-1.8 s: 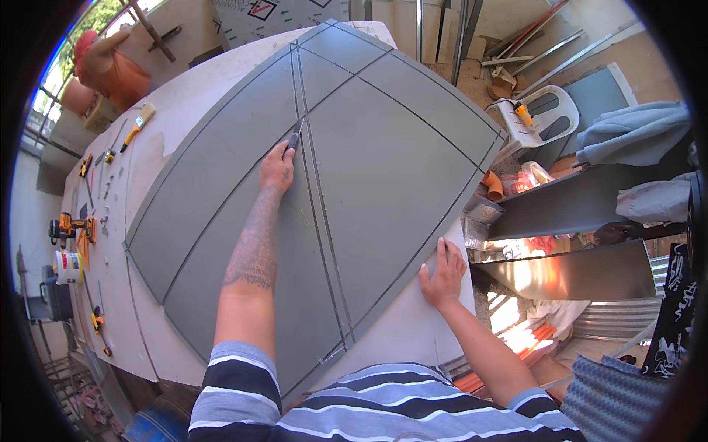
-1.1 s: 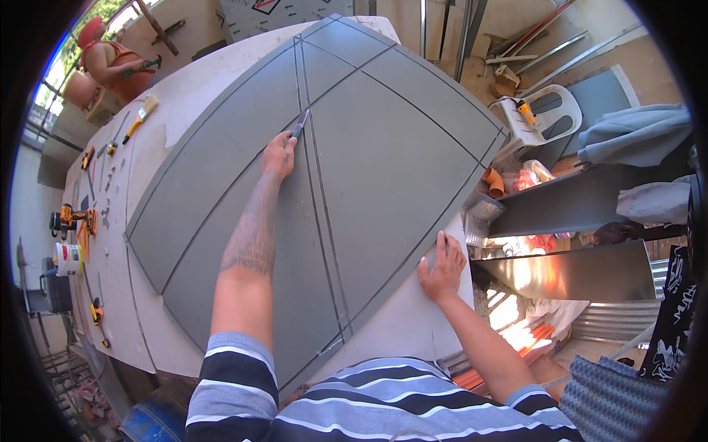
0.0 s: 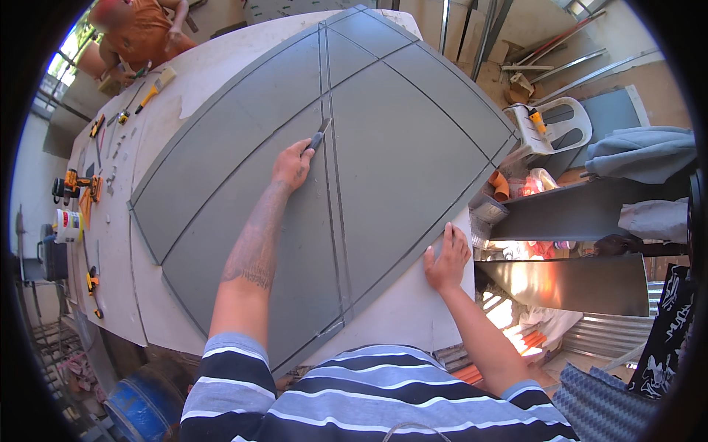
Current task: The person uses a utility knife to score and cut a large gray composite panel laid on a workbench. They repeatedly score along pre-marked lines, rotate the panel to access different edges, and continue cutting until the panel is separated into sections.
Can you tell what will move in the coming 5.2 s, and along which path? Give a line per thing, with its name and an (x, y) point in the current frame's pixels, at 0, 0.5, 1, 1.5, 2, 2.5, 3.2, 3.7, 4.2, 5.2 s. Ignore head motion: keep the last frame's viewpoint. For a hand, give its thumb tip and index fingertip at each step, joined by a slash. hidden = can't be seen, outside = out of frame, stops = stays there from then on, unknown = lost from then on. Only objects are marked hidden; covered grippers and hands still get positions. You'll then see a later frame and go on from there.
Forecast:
gray utility knife: (316, 139) (306, 118) (315, 118) (310, 141) (317, 111) (317, 113) (310, 113) (312, 116) (312, 128) (314, 112)
left hand: (310, 149)/(308, 141) (301, 128)/(296, 119) (310, 126)/(305, 119) (300, 147)/(301, 136) (312, 118)/(308, 112) (312, 120)/(310, 117) (304, 122)/(301, 117) (305, 125)/(304, 119) (305, 136)/(303, 128) (307, 121)/(304, 114)

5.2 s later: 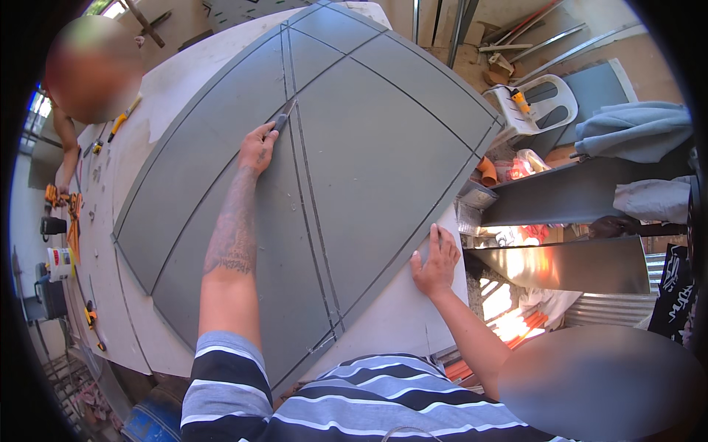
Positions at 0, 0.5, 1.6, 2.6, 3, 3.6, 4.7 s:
gray utility knife: (281, 120) (281, 128) (281, 125) (277, 144) (273, 146) (283, 156) (279, 169)
left hand: (274, 132)/(271, 123) (274, 138)/(272, 131) (273, 134)/(272, 123) (270, 156)/(267, 147) (266, 158)/(264, 148) (275, 166)/(273, 156) (274, 182)/(269, 170)

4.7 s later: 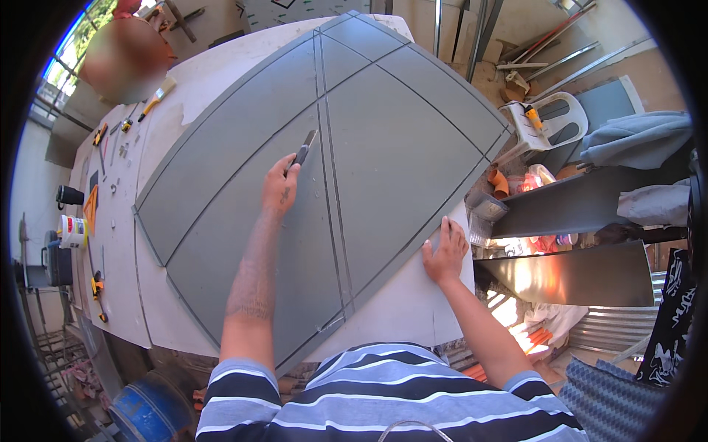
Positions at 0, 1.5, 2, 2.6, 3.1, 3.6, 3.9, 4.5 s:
gray utility knife: (302, 155) (310, 143) (311, 152) (307, 141) (306, 134) (313, 141) (308, 126) (310, 134)
left hand: (296, 165)/(292, 155) (305, 153)/(302, 143) (303, 163)/(302, 154) (301, 150)/(299, 141) (301, 144)/(298, 135) (305, 148)/(304, 141) (302, 135)/(301, 127) (304, 142)/(303, 134)

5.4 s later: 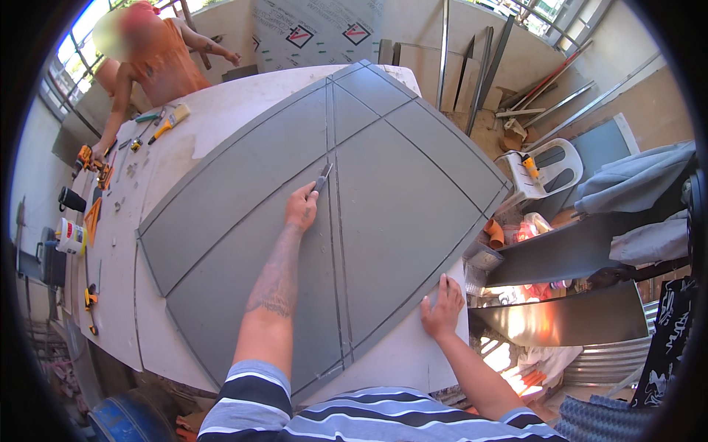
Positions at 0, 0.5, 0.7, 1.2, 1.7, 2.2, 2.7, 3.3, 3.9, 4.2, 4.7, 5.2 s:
gray utility knife: (320, 183) (322, 186) (323, 186) (322, 189) (320, 183) (316, 188) (321, 202) (321, 216) (322, 205) (324, 208) (326, 219) (321, 215)
left hand: (314, 192)/(314, 183) (316, 193)/(315, 184) (317, 194)/(316, 185) (316, 195)/(316, 186) (316, 191)/(314, 183) (309, 198)/(308, 189) (313, 210)/(312, 200) (314, 225)/(313, 215) (316, 214)/(315, 202) (318, 219)/(318, 206) (317, 229)/(316, 217) (314, 224)/(314, 213)

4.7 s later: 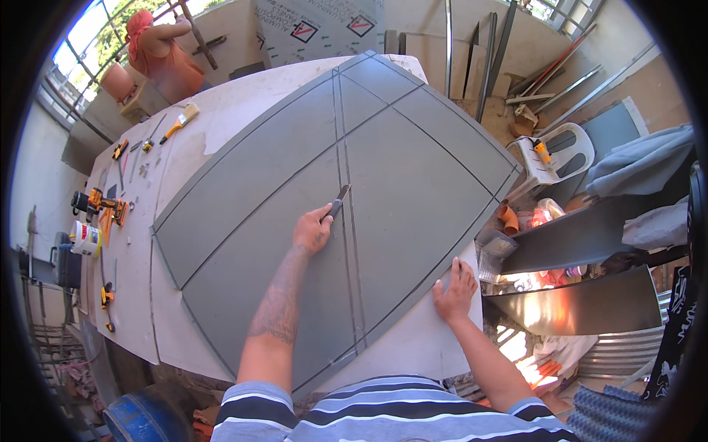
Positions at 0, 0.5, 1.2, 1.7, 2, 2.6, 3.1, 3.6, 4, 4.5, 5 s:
left hand: (328, 217)/(326, 205) (324, 212)/(324, 201) (326, 212)/(325, 201) (329, 213)/(327, 201) (332, 222)/(330, 211) (328, 210)/(327, 198) (326, 212)/(324, 202) (336, 214)/(332, 203) (336, 216)/(331, 206) (344, 216)/(338, 206) (339, 212)/(334, 201)

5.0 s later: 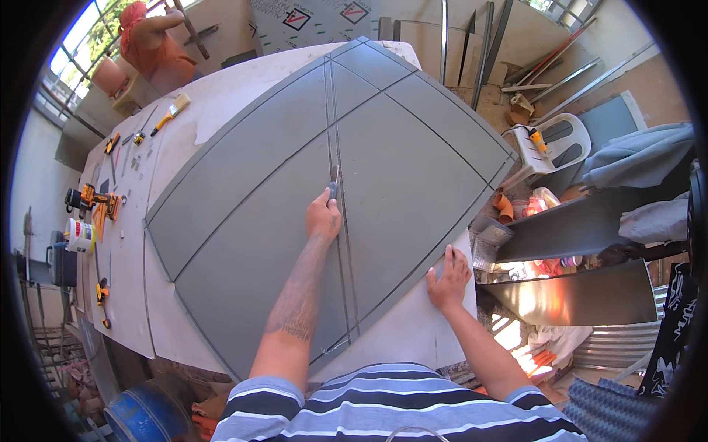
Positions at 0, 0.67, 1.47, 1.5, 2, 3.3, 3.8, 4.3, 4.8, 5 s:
gray utility knife: (333, 189) (326, 190) (324, 214) (323, 215) (324, 213) (334, 342) (333, 344) (396, 329) (457, 310) (442, 287)
left hand: (331, 199)/(326, 188) (317, 199)/(316, 187) (312, 223)/(314, 209) (311, 224)/(314, 210) (313, 222)/(314, 209) (331, 356)/(325, 341) (333, 359)/(325, 344) (395, 351)/(386, 326) (420, 355)/(404, 327) (349, 356)/(335, 333)
right hand: (431, 272)/(451, 247) (432, 273)/(452, 248) (431, 271)/(451, 247) (431, 272)/(451, 247) (432, 272)/(452, 247) (465, 294)/(471, 271) (506, 303)/(507, 287) (459, 339)/(449, 322) (457, 303)/(442, 300) (438, 302)/(430, 292)

